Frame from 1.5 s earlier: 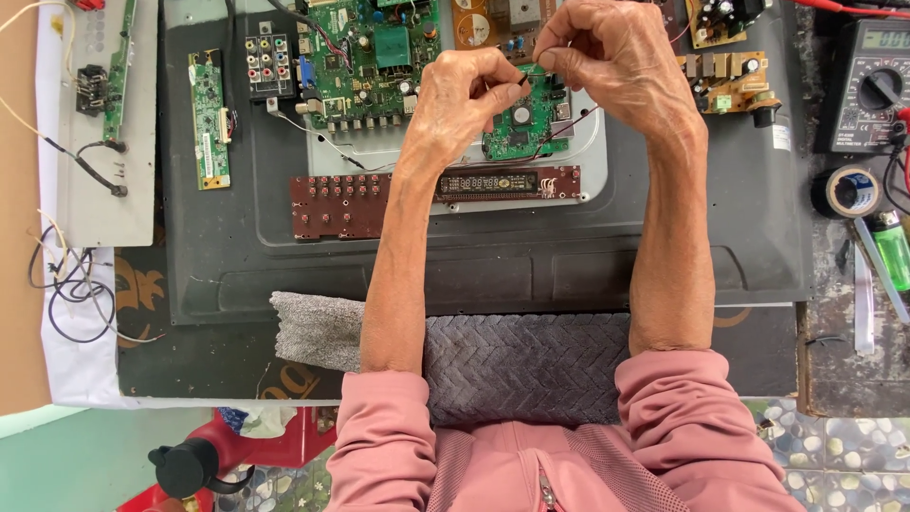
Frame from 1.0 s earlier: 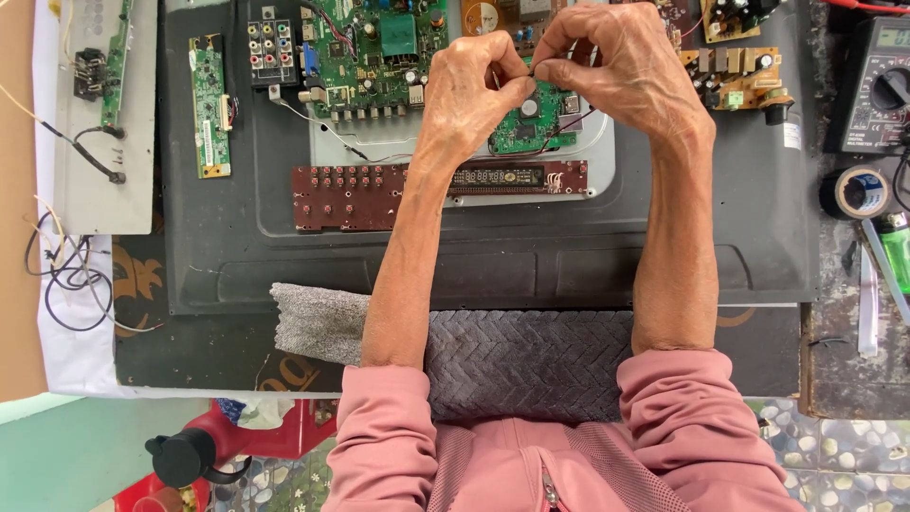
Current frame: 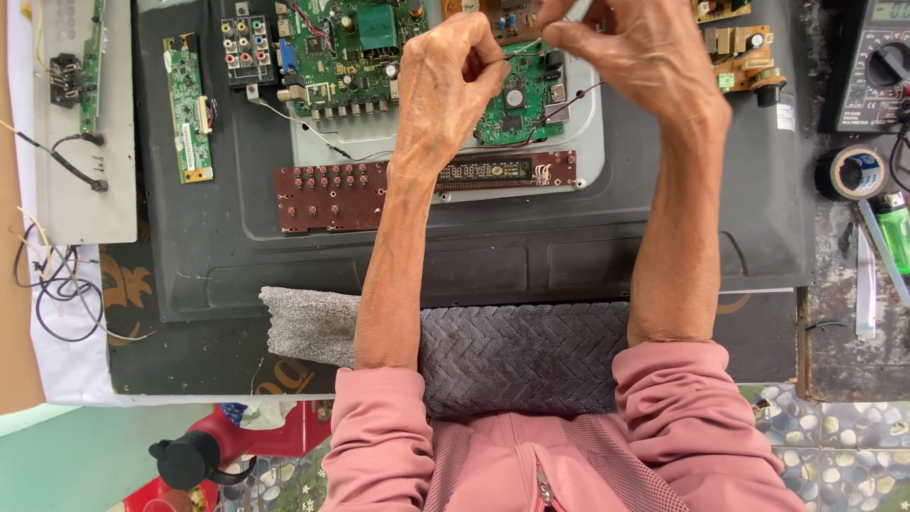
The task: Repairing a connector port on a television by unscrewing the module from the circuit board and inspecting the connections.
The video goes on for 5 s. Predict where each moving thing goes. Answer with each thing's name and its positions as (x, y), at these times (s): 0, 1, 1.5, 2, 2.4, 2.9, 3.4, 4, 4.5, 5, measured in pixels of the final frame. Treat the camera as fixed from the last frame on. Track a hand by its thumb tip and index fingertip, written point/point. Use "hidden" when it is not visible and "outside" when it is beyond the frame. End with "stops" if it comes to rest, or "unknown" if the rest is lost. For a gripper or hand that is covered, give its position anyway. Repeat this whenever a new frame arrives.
thin black and white wire: (523, 48) (542, 61) (515, 27) (518, 29) (574, 49) (583, 62) (585, 68) (573, 58) (510, 42) (504, 44)
left hand: (486, 66)/(482, 75) (472, 72)/(478, 85) (432, 46)/(438, 53) (431, 60)/(429, 39) (552, 67)/(578, 34) (571, 76)/(576, 68) (578, 71)/(575, 78) (575, 57)/(561, 71) outside outside
right hand: (564, 27)/(565, 22) (604, 41)/(598, 26) (613, 32)/(599, 31) (615, 35)/(592, 34) (626, 36)/(600, 33) (618, 56)/(598, 49) (603, 62)/(592, 60) (587, 55)/(589, 52) (579, 52)/(573, 45) (578, 48)/(577, 43)

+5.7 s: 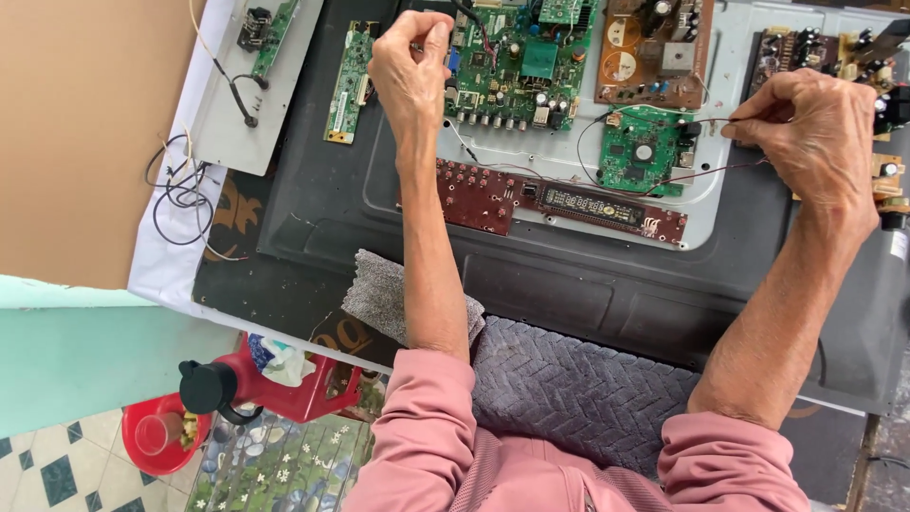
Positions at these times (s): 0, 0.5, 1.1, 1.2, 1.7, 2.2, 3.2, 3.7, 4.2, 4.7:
short white lead wire: (458, 135) (458, 135) (444, 118) (447, 117) (458, 110) (470, 102) (485, 108) (497, 106) stops
left hand: (435, 25)/(444, 21) (388, 7)/(403, 1) (380, 4)/(400, 5) (391, 10)/(406, 14) (460, 89)/(477, 95) (416, 49)/(434, 46) (488, 106)/(495, 103) (499, 95)/(501, 106) (503, 110)/(506, 102) (503, 110)/(508, 108)
right hand: (725, 120)/(739, 113) (738, 91)/(741, 84) (469, 145)/(488, 148) (472, 145)/(490, 147) (488, 120)/(485, 112) (512, 114)/(505, 106) (498, 110)/(496, 106) (510, 103)/(512, 100) (517, 105)/(515, 104) (514, 110)/(514, 108)

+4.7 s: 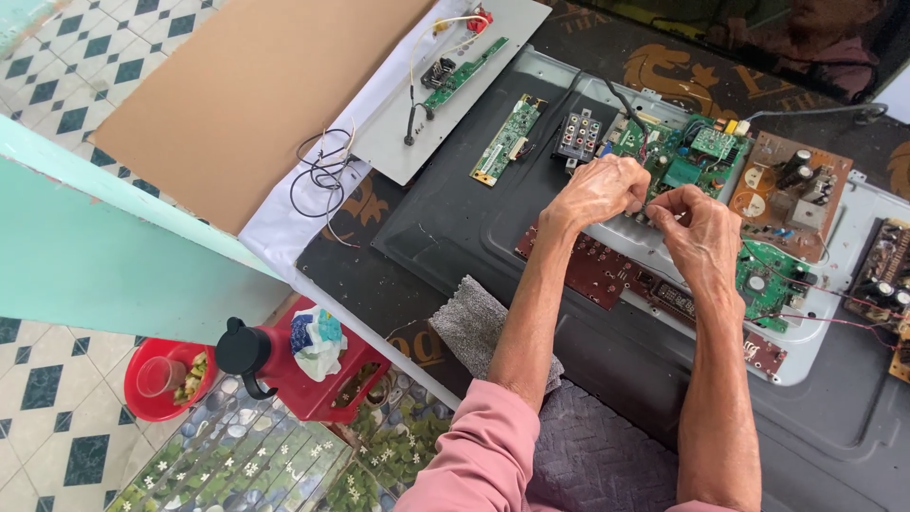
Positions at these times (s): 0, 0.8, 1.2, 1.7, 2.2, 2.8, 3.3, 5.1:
black RCA jack module: (577, 137) (577, 137) (577, 137) (577, 137) (593, 131) (631, 126) (776, 166) hidden
short white lead wire: (643, 209) (625, 200) (604, 198) (605, 200) (601, 194) (594, 173) (681, 211) hidden
left hand: (642, 209)/(646, 209) (583, 125)/(589, 126) (572, 147)/(560, 139) (572, 160)/(558, 134) (553, 148)/(552, 125) (586, 137)/(596, 120) (695, 171)/(707, 160) unknown
right hand: (653, 212)/(654, 211) (660, 216)/(657, 215) (634, 229)/(629, 227) (633, 229)/(629, 229) (637, 227)/(631, 225) (664, 204)/(663, 204) (794, 180)/(786, 156) unknown

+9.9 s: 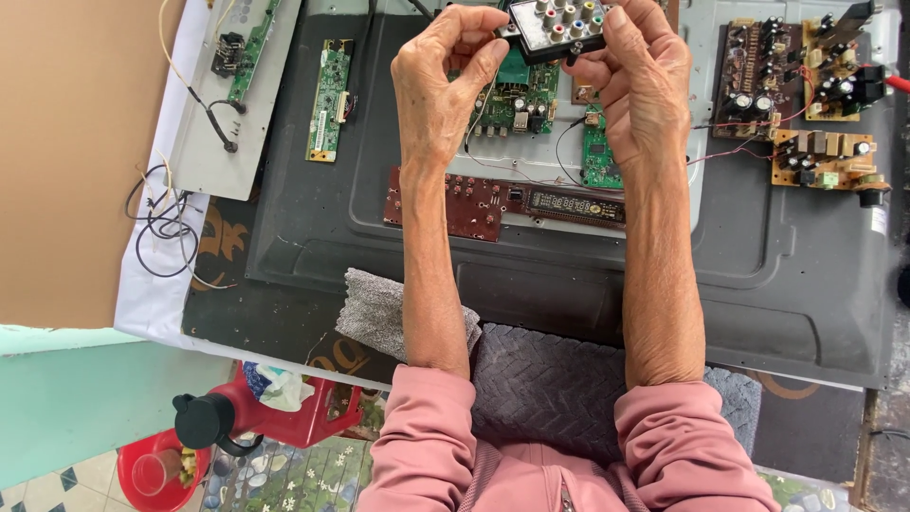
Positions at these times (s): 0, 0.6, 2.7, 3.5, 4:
right hand: (615, 17)/outside (618, 14)/outside outside outside outside

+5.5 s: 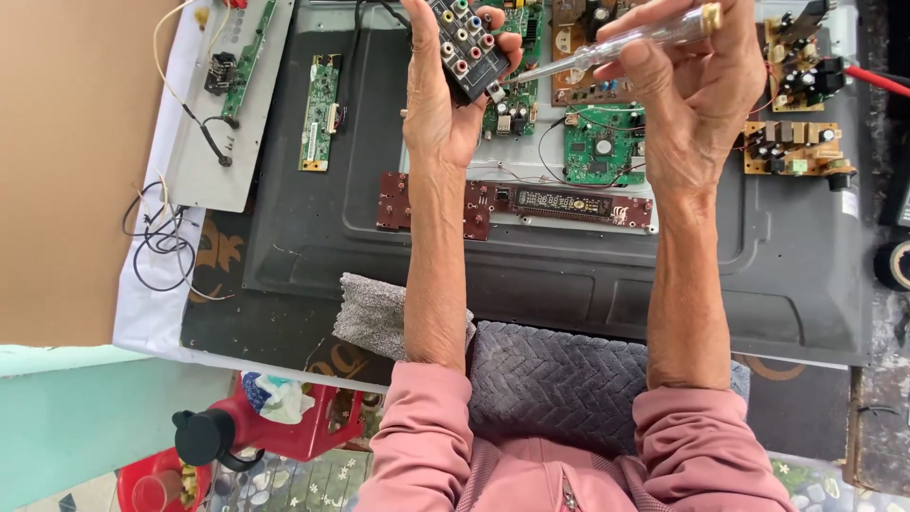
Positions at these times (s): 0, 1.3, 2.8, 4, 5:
black RCA jack module: (466, 46) (471, 61) (479, 65) (594, 72) (469, 69)
clear-handled screwdriver: (626, 47) (607, 57) (622, 55) (739, 95) (710, 45)
left hand: (413, 13)/(480, 14) (429, 21)/(476, 34) (451, 23)/(466, 28) (571, 29)/(583, 25) (462, 44)/(475, 24)
right hand: (636, 38)/outside (623, 71)/(701, 2) (634, 45)/outside outside/(758, 88) (712, 40)/outside

